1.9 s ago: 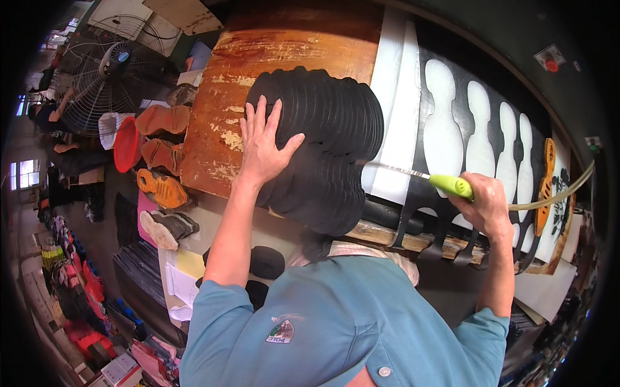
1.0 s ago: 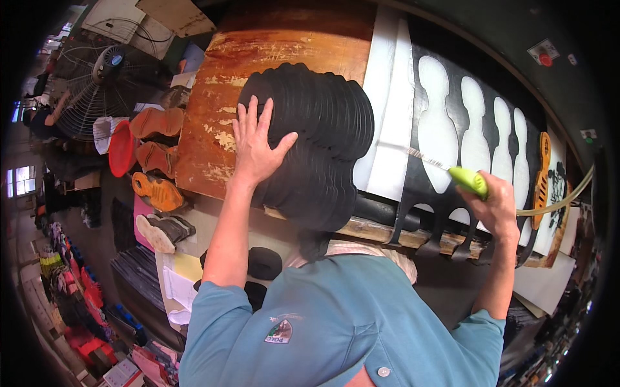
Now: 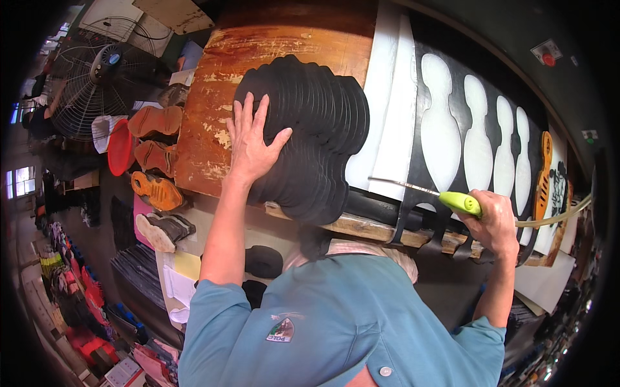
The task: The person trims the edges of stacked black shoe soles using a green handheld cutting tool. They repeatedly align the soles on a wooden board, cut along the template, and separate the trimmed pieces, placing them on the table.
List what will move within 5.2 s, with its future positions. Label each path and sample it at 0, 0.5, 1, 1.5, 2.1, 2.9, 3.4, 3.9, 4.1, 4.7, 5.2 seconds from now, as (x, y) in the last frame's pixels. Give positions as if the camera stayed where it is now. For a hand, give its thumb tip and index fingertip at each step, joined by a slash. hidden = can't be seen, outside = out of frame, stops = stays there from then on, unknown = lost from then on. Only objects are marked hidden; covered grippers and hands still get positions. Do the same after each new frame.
green air blow gun with metal nozzle: (460, 202) (425, 172) (393, 135) (402, 143) (451, 164) (462, 174) (408, 193) (379, 144) (375, 116) (337, 121) (420, 155)
stack of black shoe soles: (300, 140) (297, 138) (296, 137) (295, 137) (296, 134) (293, 135) (291, 134) (289, 133) (287, 132) stops
right hand: (460, 207)/(473, 202) (422, 189)/(431, 179) (391, 148)/(405, 144) (408, 150)/(418, 145) (447, 177)/(458, 172) (453, 190)/(466, 187) (415, 198)/(428, 191) (383, 155)/(396, 150) (373, 132)/(386, 127) (348, 129)/(358, 120) (420, 162)/(428, 155)

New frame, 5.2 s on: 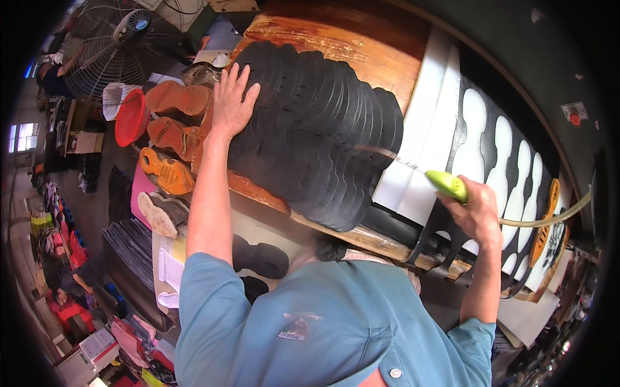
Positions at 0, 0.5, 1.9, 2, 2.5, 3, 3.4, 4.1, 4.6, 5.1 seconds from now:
green air blow gun with metal nozzle: (447, 185) (475, 203) (465, 206) (473, 216) (398, 180) (368, 82) (370, 89) (399, 108) (491, 27) hidden
stack of black shoe soles: (312, 134) hidden (304, 132) (307, 131) (298, 129) (300, 127) (301, 128) (298, 129) (311, 124) (303, 128)
right hand: (445, 192)/(454, 186) (472, 210)/(485, 210) (464, 217)/(477, 210) (470, 228)/(482, 222) (399, 191)/(414, 184) (370, 99)/(379, 90) (370, 106)/(380, 95) (400, 121)/(411, 115) (479, 38)/(490, 38) unknown

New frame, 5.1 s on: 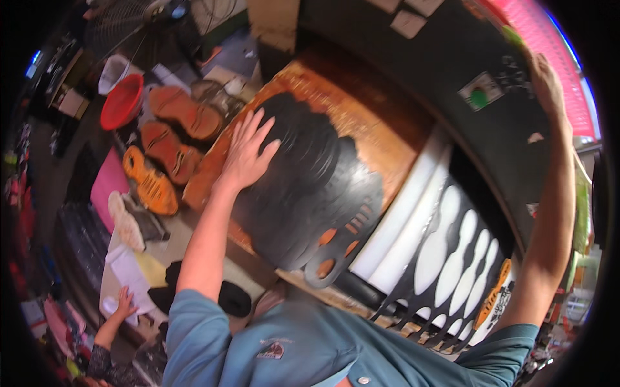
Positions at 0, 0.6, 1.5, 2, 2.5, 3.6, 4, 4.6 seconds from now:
stack of black shoe soles: (300, 189) (303, 191) (285, 173) (310, 183) (340, 148) (305, 202) (303, 206) (319, 185)
left hand: (275, 145)/(270, 119) (273, 140)/(270, 118) (270, 139)/(267, 116) (280, 164)/(271, 140) (322, 217)/(327, 170) (314, 217)/(318, 175) (318, 219)/(332, 178) (327, 206)/(316, 169)
right hand: (534, 61)/(525, 43) (369, 212)/(386, 192) (318, 161)/(313, 159) (331, 177)/(326, 168) (437, 183)/(409, 140) (342, 190)/(346, 180) (358, 184)/(364, 156) (369, 191)/(358, 151)

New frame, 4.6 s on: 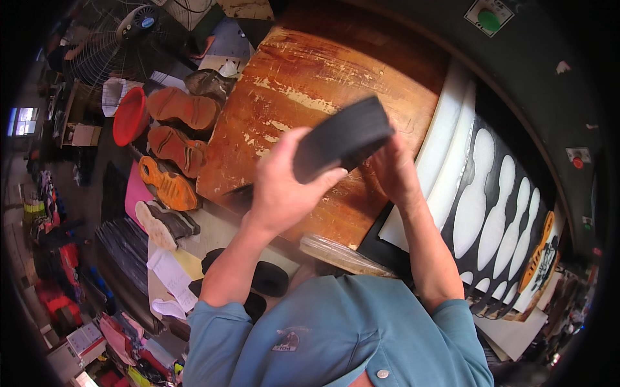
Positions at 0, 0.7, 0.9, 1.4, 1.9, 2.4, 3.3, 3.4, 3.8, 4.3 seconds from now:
stack of black shoe soles: (325, 150) (288, 167) (304, 166) (325, 166) (329, 178) (310, 175) (242, 323) (241, 321) (247, 310) (242, 320)
left hand: (337, 172)/(317, 133) (276, 185)/(253, 148) (292, 185)/(273, 151) (310, 185)/(285, 149) (320, 196)/(294, 159) (318, 188)/(291, 151) (218, 302)/(222, 287) (218, 304)/(222, 290) (221, 297)/(231, 287) (219, 308)/(229, 297)
right hand: (382, 147)/(366, 103) (353, 175)/(345, 144) (366, 178)/(356, 130) (368, 181)/(377, 128) (374, 187)/(367, 144) (341, 177)/(336, 142) (278, 319)/(272, 293) (284, 317)/(277, 294) (284, 305)/(288, 287) (271, 315)/(278, 299)

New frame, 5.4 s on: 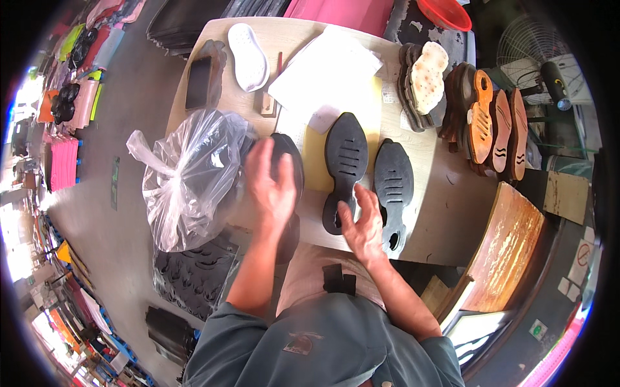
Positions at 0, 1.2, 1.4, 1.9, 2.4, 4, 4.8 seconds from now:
stack of black shoe soles: (344, 171) (339, 173) (339, 176) (405, 227) (482, 312) (473, 312) (472, 308)
left hand: (289, 160)/(274, 142) (344, 141)/(327, 144) (334, 148)/(324, 147) (401, 189)/(407, 190) (510, 292)/(500, 292) (467, 317)/(494, 300) (470, 309)/(495, 291)
right hand: (335, 206)/(354, 187) (346, 172)/(346, 170) (343, 183)/(349, 176) (375, 275)/(406, 230) (461, 318)/(475, 315) (451, 329)/(452, 324) (455, 321)/(449, 308)

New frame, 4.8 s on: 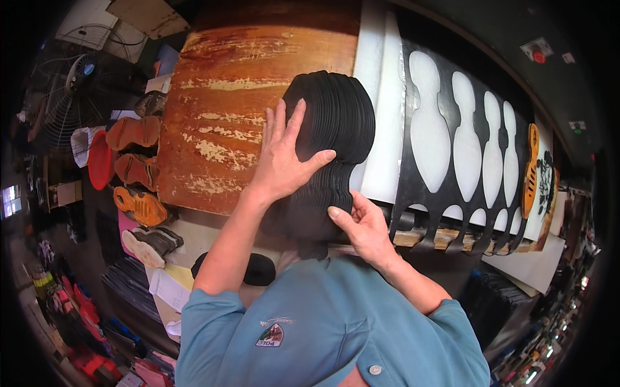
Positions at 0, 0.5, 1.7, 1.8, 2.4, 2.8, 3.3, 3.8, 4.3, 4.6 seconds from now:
green air blow gun with metal nozzle: hidden hidden hidden hidden hidden hidden hidden hidden (424, 10) (426, 128)
stack of black shoe soles: (325, 158) (319, 158) (299, 154) (298, 154) (290, 149) (289, 152) (288, 148) (290, 146) (283, 148) (283, 149)
left hand: (330, 156)/(299, 101) (318, 152)/(289, 101) (350, 161)/(345, 105) (347, 159)/(342, 105) (321, 144)/(321, 104) (353, 158)/(354, 112) (325, 142)/(319, 96) (241, 119)/(226, 97) (230, 110)/(226, 95) (224, 117)/(228, 99)
right hand: (330, 212)/(331, 193) (373, 181)/(374, 186) (372, 190)/(374, 190) (371, 190)/(374, 190) (371, 193)/(375, 191) (370, 194)/(373, 193) (390, 172)/(389, 175) unknown

